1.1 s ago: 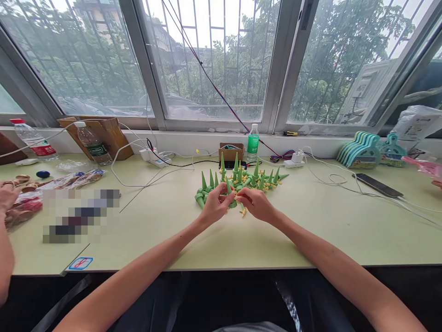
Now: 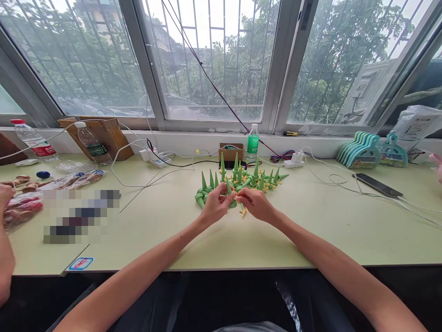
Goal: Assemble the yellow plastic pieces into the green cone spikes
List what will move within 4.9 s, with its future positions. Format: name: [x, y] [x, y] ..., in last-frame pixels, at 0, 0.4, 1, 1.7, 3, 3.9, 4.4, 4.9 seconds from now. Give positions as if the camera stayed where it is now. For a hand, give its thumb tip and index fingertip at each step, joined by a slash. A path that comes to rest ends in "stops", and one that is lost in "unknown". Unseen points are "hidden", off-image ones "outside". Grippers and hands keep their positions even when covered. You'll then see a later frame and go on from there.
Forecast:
right hand: [238, 198]/[240, 202] [238, 198]/[241, 202] [238, 197]/[241, 203] [238, 198]/[241, 203] [240, 195]/[247, 204] stops

